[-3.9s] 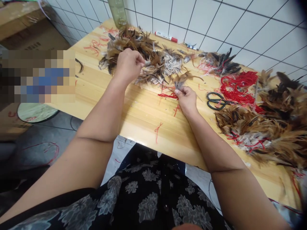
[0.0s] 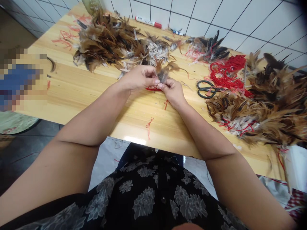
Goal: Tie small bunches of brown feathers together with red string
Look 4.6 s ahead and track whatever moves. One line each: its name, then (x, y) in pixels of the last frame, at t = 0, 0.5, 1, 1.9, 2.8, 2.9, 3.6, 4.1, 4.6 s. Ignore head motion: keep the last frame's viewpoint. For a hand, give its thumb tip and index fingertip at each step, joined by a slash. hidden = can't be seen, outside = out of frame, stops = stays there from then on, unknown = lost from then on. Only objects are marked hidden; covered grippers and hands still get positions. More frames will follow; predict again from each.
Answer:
small bunch of brown feathers: (164, 73) (163, 70) (165, 68) (185, 60) (188, 59) (180, 57) (203, 57) (185, 57) (167, 62)
left hand: (165, 86)/(155, 82) (164, 83)/(156, 80) (164, 76)/(153, 75) (159, 91)/(161, 86) (163, 77)/(160, 73) (168, 79)/(163, 72) (159, 79)/(159, 77) (158, 73)/(159, 74) (156, 74)/(156, 77)
right hand: (148, 82)/(157, 87) (147, 78)/(158, 86) (152, 76)/(159, 85) (174, 64)/(173, 76) (176, 62)/(174, 73) (165, 63)/(167, 74) (194, 58)/(189, 70) (177, 65)/(176, 72) (163, 76)/(163, 77)

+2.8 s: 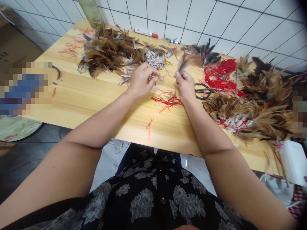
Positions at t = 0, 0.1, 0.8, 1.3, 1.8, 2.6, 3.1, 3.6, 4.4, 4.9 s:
small bunch of brown feathers: (184, 64) (176, 63) (197, 62) (181, 63) (165, 68) (167, 74) (176, 68) (175, 71) (173, 70) (178, 68)
small dark feather: hidden hidden hidden hidden hidden hidden hidden hidden (161, 64) (146, 67)
left hand: (161, 81)/(159, 78) (166, 82)/(161, 77) (157, 83)/(157, 82) (157, 78)/(158, 79) (155, 78)/(155, 81) (160, 82)/(160, 85) (145, 63)/(142, 62) (149, 73)/(149, 75) (165, 69)/(155, 73) (147, 67)/(143, 67)
right hand: (172, 67)/(171, 77) (163, 68)/(165, 79) (189, 64)/(185, 74) (174, 70)/(173, 76) (162, 80)/(161, 82) (152, 83)/(161, 88) (163, 72)/(168, 81) (164, 76)/(170, 84) (163, 75)/(167, 84) (167, 71)/(169, 81)

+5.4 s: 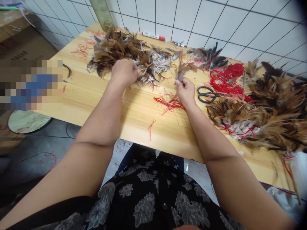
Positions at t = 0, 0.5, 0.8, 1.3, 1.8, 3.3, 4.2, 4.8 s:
small bunch of brown feathers: (181, 72) (177, 73) (176, 73) (177, 73) (176, 73) (171, 76) (174, 74) (173, 74)
left hand: (139, 74)/(137, 76) (141, 73)/(144, 72) (145, 78)/(145, 76) (139, 61)/(141, 61) (129, 82)/(129, 80) (168, 87)/(161, 82) (143, 79)/(144, 79) (164, 78)/(155, 77)
right hand: (173, 80)/(173, 84) (170, 82)/(171, 86) (169, 82)/(170, 86) (169, 82)/(169, 86) (167, 80)/(170, 86) (157, 79)/(165, 91) (163, 78)/(167, 88) (161, 79)/(165, 88)

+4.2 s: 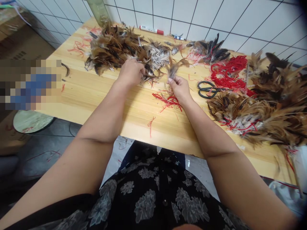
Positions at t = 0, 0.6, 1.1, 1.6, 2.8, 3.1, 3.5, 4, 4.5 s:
small bunch of brown feathers: (173, 70) (172, 70) (168, 71) (165, 73) (161, 67) (163, 69) (168, 71) (170, 69) (168, 71)
left hand: (142, 76)/(143, 75) (164, 74)/(154, 73) (164, 82)/(159, 78) (168, 85)/(159, 80) (166, 74)/(159, 75) (167, 78)/(161, 77) (167, 82)/(163, 80) (124, 59)/(126, 61) (133, 69)/(133, 70)
right hand: (163, 74)/(167, 84) (161, 75)/(165, 85) (155, 77)/(165, 87) (163, 86)/(163, 89) (154, 79)/(162, 85) (157, 78)/(163, 84) (158, 80)/(166, 85) stops

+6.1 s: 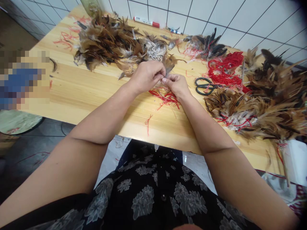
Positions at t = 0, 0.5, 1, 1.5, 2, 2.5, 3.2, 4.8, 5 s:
left hand: (160, 78)/(166, 79) (119, 54)/(124, 52) (140, 59)/(130, 68) (142, 60)/(137, 62) (147, 70)/(147, 72) (157, 77)/(156, 80) (161, 74)/(162, 81) (172, 79)/(161, 79) (170, 74)/(160, 76)
right hand: (153, 76)/(164, 83) (158, 70)/(166, 80) (159, 72)/(165, 80) (159, 73)/(166, 81) (159, 73)/(165, 81) (160, 79)/(164, 84) (159, 81)/(165, 84) (151, 78)/(162, 84) (152, 76)/(162, 83)

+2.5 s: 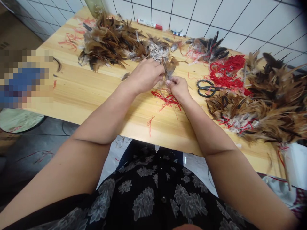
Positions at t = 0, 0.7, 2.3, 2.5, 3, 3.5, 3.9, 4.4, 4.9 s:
left hand: (159, 78)/(159, 81) (164, 76)/(164, 83) (174, 80)/(163, 80) (172, 76)/(162, 77) (171, 80)/(163, 79) (121, 70)/(119, 70) (129, 72)/(120, 68) (159, 74)/(151, 72) (163, 80)/(158, 75)
right hand: (162, 81)/(166, 85) (161, 82)/(167, 86) (154, 80)/(164, 86) (155, 77)/(164, 84) (155, 79)/(165, 85) (161, 75)/(167, 82) (161, 73)/(167, 82) (158, 78)/(163, 84) (156, 75)/(161, 82)

